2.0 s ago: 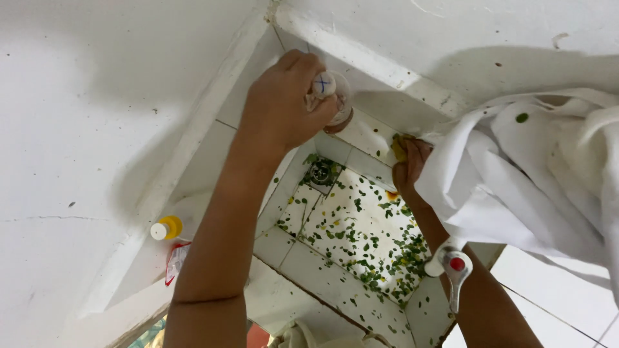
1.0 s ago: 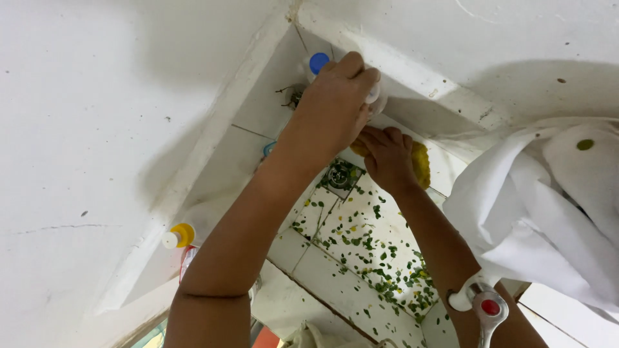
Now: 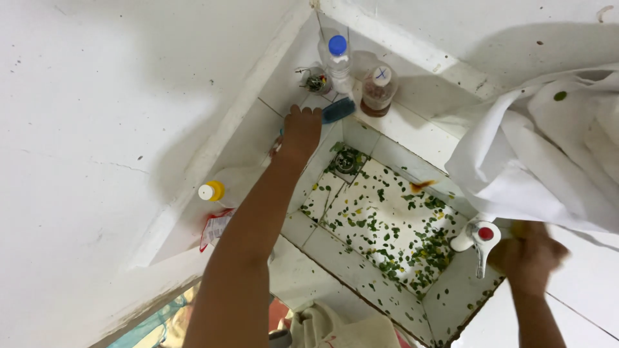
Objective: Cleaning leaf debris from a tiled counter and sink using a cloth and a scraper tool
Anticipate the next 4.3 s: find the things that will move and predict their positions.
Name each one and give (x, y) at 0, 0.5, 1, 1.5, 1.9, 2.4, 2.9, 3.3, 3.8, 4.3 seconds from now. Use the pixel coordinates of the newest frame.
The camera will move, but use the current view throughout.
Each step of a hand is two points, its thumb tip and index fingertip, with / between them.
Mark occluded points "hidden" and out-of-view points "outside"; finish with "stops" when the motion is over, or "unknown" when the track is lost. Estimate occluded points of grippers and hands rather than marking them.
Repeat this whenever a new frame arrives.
yellow cloth: (513, 242) (345, 152) (332, 172) (366, 191) (369, 147) (332, 191) (330, 137) (339, 188) (359, 187) (356, 133)
blue scrub brush: (329, 114) (308, 119) (296, 153) (295, 152) (297, 138) (311, 142) (309, 120) (317, 112) (305, 131) (305, 131)
left hand: (312, 125)/(315, 114) (291, 140)/(292, 128) (278, 179)/(282, 162) (275, 182)/(284, 163) (270, 172)/(279, 149) (286, 174)/(296, 156) (286, 148)/(294, 131) (304, 135)/(312, 119) (341, 182)/(346, 155) (352, 141)/(349, 120)
right hand: (516, 248)/(517, 234) (355, 155)/(349, 132) (317, 183)/(317, 174) (322, 185)/(330, 173) (325, 157)/(331, 151) (293, 200)/(295, 193) (326, 140)/(328, 124) (337, 163)/(339, 149) (361, 175)/(369, 167) (446, 282)/(447, 268)

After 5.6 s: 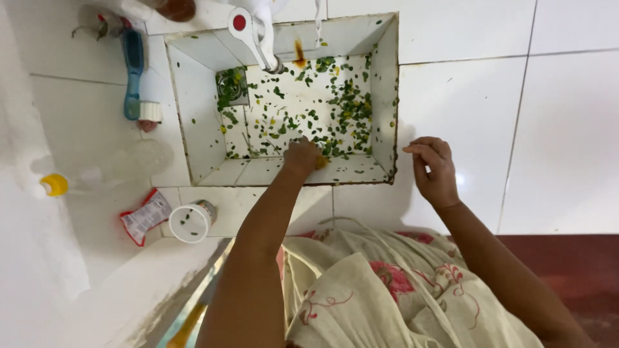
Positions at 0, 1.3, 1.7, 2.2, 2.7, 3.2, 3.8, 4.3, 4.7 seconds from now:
yellow cloth: (320, 161) (345, 170) (390, 168) (389, 101) (390, 85) (390, 42) (349, 68) (361, 87) (350, 101)
left hand: (322, 161)/(313, 150) (377, 156)/(371, 153) (386, 168)/(388, 152) (392, 119)/(383, 92) (394, 99)/(389, 70) (388, 52)/(382, 38) (372, 53)/(366, 50) (359, 64)/(361, 60) (353, 95)/(348, 89)
right hand: (418, 152)/(406, 150) (409, 94)/(409, 80) (407, 94)/(408, 80) (413, 92)/(409, 78) stops

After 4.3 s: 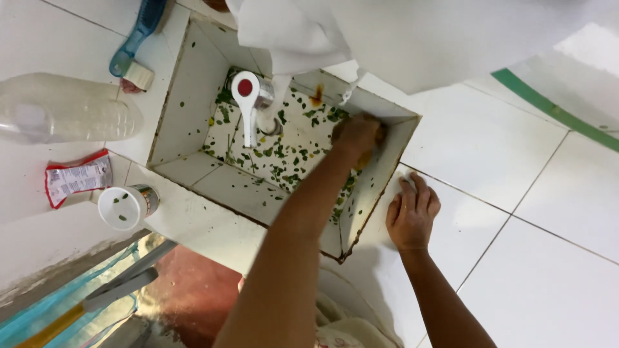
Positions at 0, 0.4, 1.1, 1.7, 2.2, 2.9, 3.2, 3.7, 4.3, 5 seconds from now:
yellow cloth: (360, 150) (342, 160) (342, 193) (345, 191) (340, 198) (318, 198) (309, 188) (306, 194) (345, 165) (321, 208)
left hand: (368, 129)/(371, 126) (348, 157)/(346, 147) (343, 196)/(341, 184) (344, 197)/(342, 183) (332, 199)/(332, 196) (347, 213)/(347, 199) (335, 198)/(334, 189) (333, 195)/(332, 189) (343, 176)/(340, 166) (323, 220)/(324, 175)
right hand: (397, 194)/(400, 180) (399, 194)/(402, 179) (401, 196)/(403, 181) (401, 196)/(404, 182) (400, 194)/(402, 180) (400, 195)/(403, 180) (400, 195)/(402, 181) (401, 196)/(403, 182) (399, 196)/(402, 184) (327, 219)/(332, 187)

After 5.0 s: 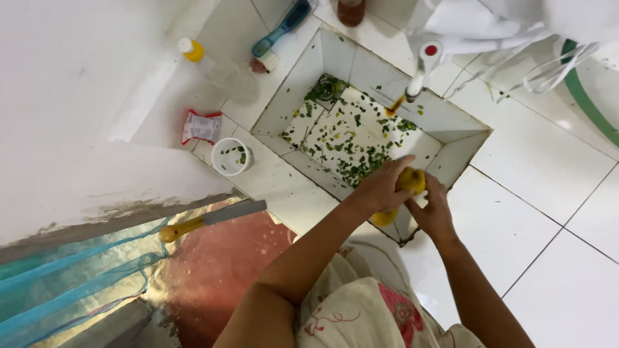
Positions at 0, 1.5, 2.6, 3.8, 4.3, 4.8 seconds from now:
yellow cloth: (406, 186) (303, 49) (366, 69) (273, 115) (277, 127) (272, 122)
left hand: (411, 193)/(416, 157) (326, 69)/(327, 52) (379, 80)/(364, 74) (294, 123)/(293, 120) (294, 138)/(290, 140) (289, 135)/(284, 135)
right hand: (407, 198)/(418, 169) (433, 188)/(424, 175) (428, 195)/(424, 189) stops

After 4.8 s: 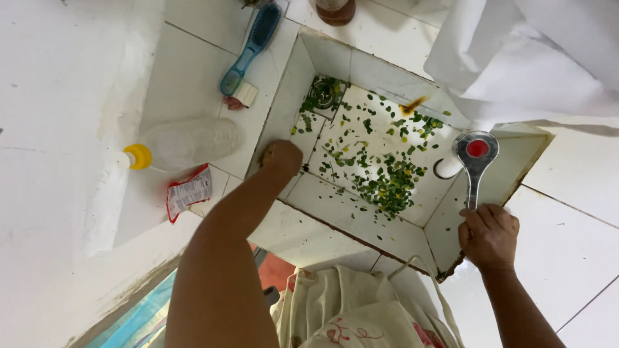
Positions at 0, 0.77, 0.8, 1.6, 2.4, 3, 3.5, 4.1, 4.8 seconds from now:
yellow cloth: (267, 155) hidden hidden (346, 168) (342, 195) (369, 208) (383, 215) (389, 189) (311, 128)
left hand: (289, 167)/(285, 166) (295, 163)/(290, 166) (300, 160)/(293, 164) (349, 177)/(336, 157) (345, 195)/(341, 181) (374, 206)/(375, 196) (375, 219)/(388, 202) (380, 198)/(380, 176) (309, 124)/(309, 128)

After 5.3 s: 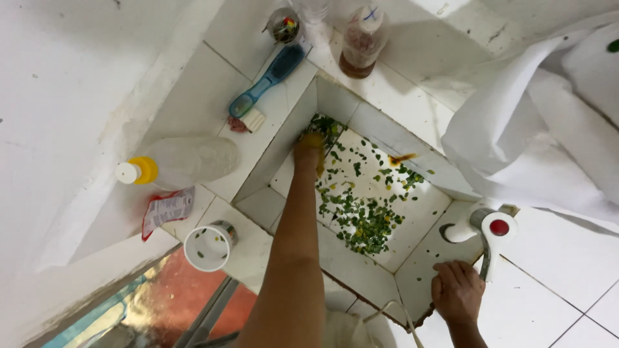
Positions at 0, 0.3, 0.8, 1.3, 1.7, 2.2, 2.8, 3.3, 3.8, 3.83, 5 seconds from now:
yellow cloth: (313, 145) (301, 153) (317, 135) (335, 156) (332, 140) (311, 145) (330, 135) (342, 132) (354, 137) (359, 143) (334, 148)
left hand: (322, 171)/(322, 159) (302, 156)/(291, 151) (320, 146)/(305, 132) (335, 162)/(337, 154) (334, 150)/(318, 124) (315, 147)/(311, 142) (332, 136)/(326, 126) (340, 139)/(335, 125) (351, 142)/(347, 134) (359, 141)/(354, 141) (339, 162)/(332, 137)

